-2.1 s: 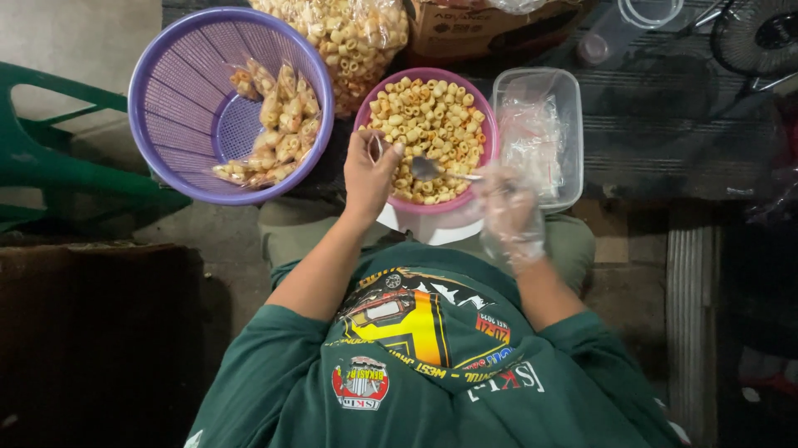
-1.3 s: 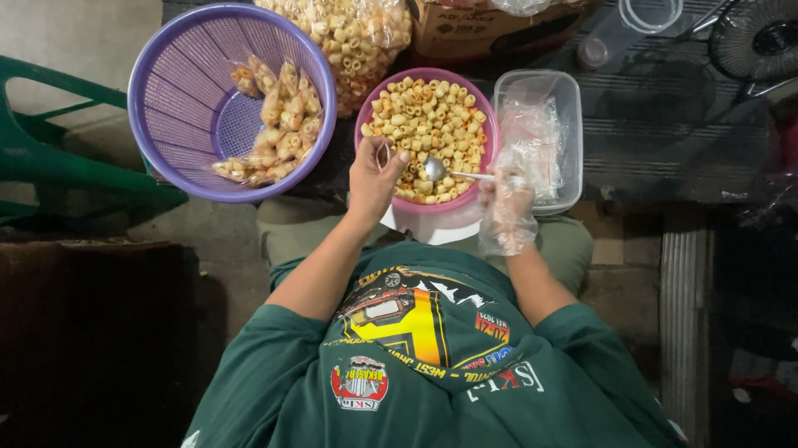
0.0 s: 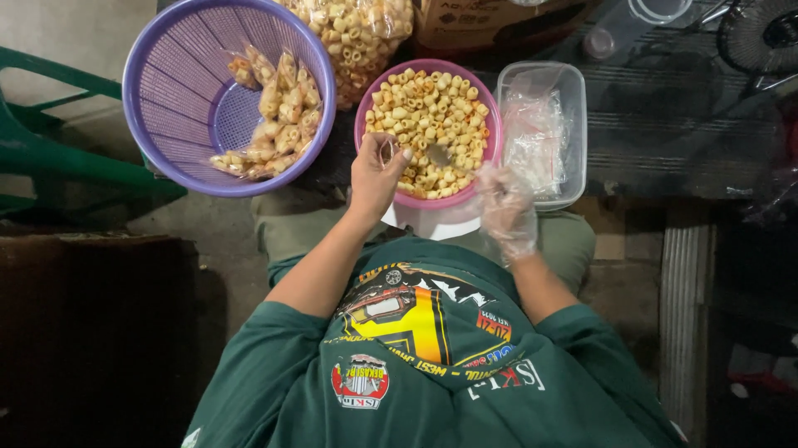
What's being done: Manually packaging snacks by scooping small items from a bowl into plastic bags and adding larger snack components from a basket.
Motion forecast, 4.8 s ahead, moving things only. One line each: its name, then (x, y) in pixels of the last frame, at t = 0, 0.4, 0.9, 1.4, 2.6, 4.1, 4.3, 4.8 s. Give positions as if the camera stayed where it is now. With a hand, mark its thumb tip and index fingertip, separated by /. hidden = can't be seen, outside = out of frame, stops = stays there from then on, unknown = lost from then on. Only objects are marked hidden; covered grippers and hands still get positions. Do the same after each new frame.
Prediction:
metal spoon: (461, 168) (466, 167) (475, 157) (458, 179) (479, 171) (462, 181) (487, 167) (451, 177)
small clear plastic snack bag: (387, 152) (386, 151) (390, 149) (388, 153) (414, 170) (416, 169) (401, 154) (393, 158)
left hand: (407, 153)/(393, 143) (407, 153)/(393, 141) (411, 153)/(395, 136) (410, 157)/(392, 140) (417, 178)/(408, 155) (430, 182)/(417, 151) (425, 162)/(410, 138) (389, 135)/(393, 125)
right hand: (472, 175)/(471, 189) (508, 164)/(500, 173) (495, 189)/(488, 177) (494, 173)/(485, 175) (549, 152)/(535, 160) (525, 178)/(535, 176) (541, 169)/(524, 181) (469, 180)/(472, 184)

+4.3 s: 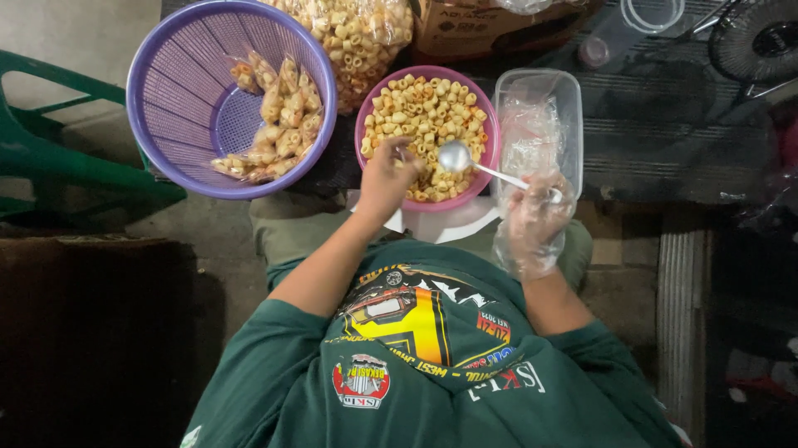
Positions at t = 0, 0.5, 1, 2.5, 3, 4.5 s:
metal spoon: (486, 171) (451, 181) (465, 179) (461, 178) (472, 149) (443, 158)
small clear plastic snack bag: (401, 158) (394, 161) (393, 150) (415, 171) (413, 164) (447, 185)
left hand: (425, 166)/(411, 142) (390, 138)/(393, 129) (392, 145)/(386, 127) (440, 182)/(422, 153) (418, 154)/(425, 144) (454, 190)/(449, 167)
right hand: (539, 172)/(523, 184) (468, 184)/(471, 188) (504, 176)/(498, 177) (513, 178)/(505, 181) (486, 180)/(473, 209) (447, 169)/(454, 178)

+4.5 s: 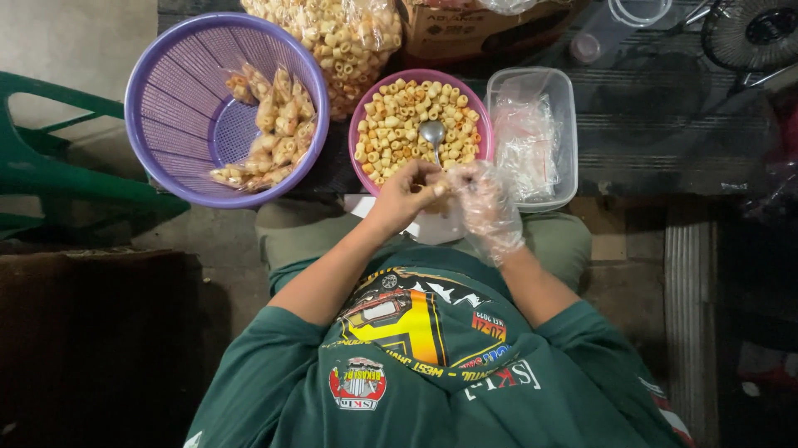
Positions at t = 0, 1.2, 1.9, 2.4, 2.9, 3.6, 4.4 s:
small clear plastic snack bag: (439, 187) (390, 156) (196, 103) (243, 111) (244, 107) hidden hidden
left hand: (446, 191)/(440, 169) (395, 156)/(392, 155) (184, 102)/(182, 112) (233, 101)/(235, 102) (247, 108)/(250, 106) (242, 55)/(225, 34) (440, 163)/(444, 143)
right hand: (438, 171)/(446, 180) (451, 181)/(448, 182) (448, 209)/(439, 205) (484, 209)/(485, 205) (559, 201)/(554, 199) (508, 182)/(522, 156) (542, 159)/(546, 165)

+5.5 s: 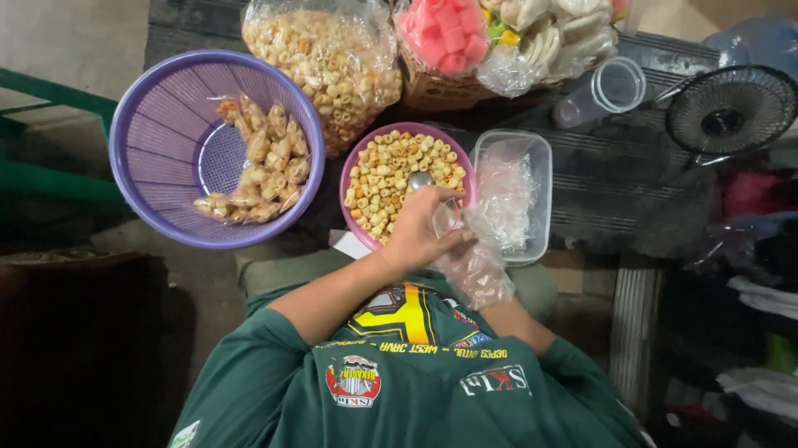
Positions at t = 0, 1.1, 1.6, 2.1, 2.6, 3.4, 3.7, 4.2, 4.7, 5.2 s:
metal spoon: (423, 189) (437, 206) (451, 242) (446, 217) (449, 215) (451, 227) (445, 229) (448, 222) (433, 240) (436, 237)
small clear plastic snack bag: (449, 221) (369, 203) (351, 197) (360, 203) (378, 203) (401, 218) (409, 226) (417, 223) (420, 222) (412, 223)
left hand: (468, 235)/(463, 194) (400, 216)/(379, 180) (378, 206)/(358, 177) (384, 217)/(366, 185) (398, 219)/(382, 185) (415, 230)/(403, 201) (414, 232)/(415, 207) (426, 243)/(422, 200) (425, 234)/(417, 204) (417, 237)/(412, 206)
right hand: (479, 212)/(480, 207) (442, 243)/(440, 247) (487, 235)/(478, 243) (467, 218)/(466, 218) (496, 223)/(487, 220) (492, 226)/(485, 229) (470, 222)/(463, 225) (465, 221)/(465, 224) (438, 247)/(430, 247) (455, 250)/(446, 248)

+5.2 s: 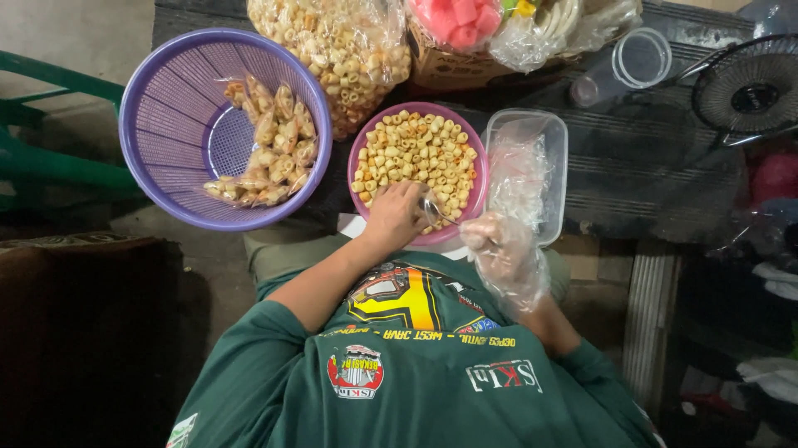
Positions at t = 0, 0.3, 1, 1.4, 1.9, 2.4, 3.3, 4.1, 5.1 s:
metal spoon: (450, 220) (471, 214) (494, 203) (463, 211) (475, 203) (456, 207) (459, 213) (453, 216) (478, 201)
small clear plastic snack bag: (425, 208) (420, 207) (398, 190) (387, 178) (389, 185) (388, 186) (415, 208) (376, 174) (408, 196)
left hand: (430, 222)/(425, 190) (424, 222)/(423, 188) (411, 191)/(407, 165) (410, 188)/(387, 152) (411, 195)/(392, 161) (402, 197)/(389, 163) (426, 219)/(423, 191) (398, 182)/(380, 153) (418, 206)/(412, 175)
right hand: (470, 234)/(460, 232) (508, 207)/(504, 211) (522, 203)/(529, 201) (491, 203)/(483, 204) (525, 204)/(507, 204) (495, 209)/(488, 205) (478, 220)/(481, 224) (493, 204)/(484, 208) (544, 199)/(527, 204)

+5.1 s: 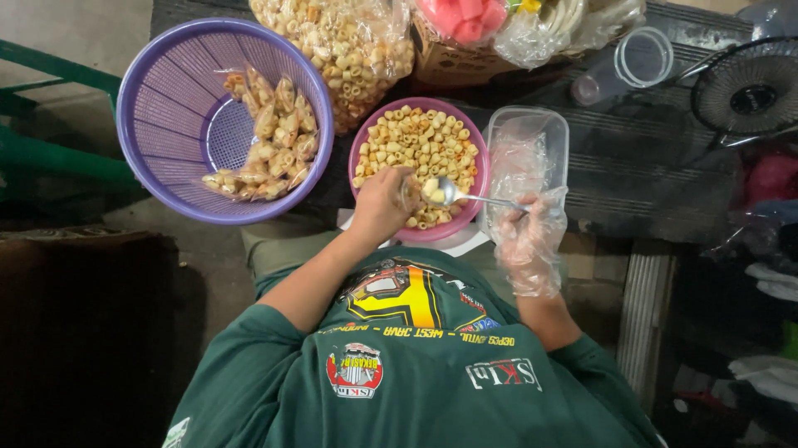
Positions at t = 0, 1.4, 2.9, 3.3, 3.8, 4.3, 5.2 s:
metal spoon: (479, 199) (483, 201) (413, 165) (411, 188) (459, 173) (428, 180) (482, 203)
small clear plastic snack bag: (409, 193) (390, 185) (400, 229) (403, 233) (395, 217) (379, 207) (382, 196)
left hand: (419, 203)/(413, 171) (406, 193)/(392, 158) (420, 245)/(413, 206) (422, 251)/(420, 214) (415, 229)/(407, 197) (399, 214)/(382, 184) (402, 203)/(384, 171)
right hand: (545, 197)/(527, 202) (527, 200)/(508, 202) (415, 194)/(413, 189) (423, 218)/(420, 213) (473, 202)/(466, 202) (436, 203)/(435, 201) (518, 207)/(506, 205)

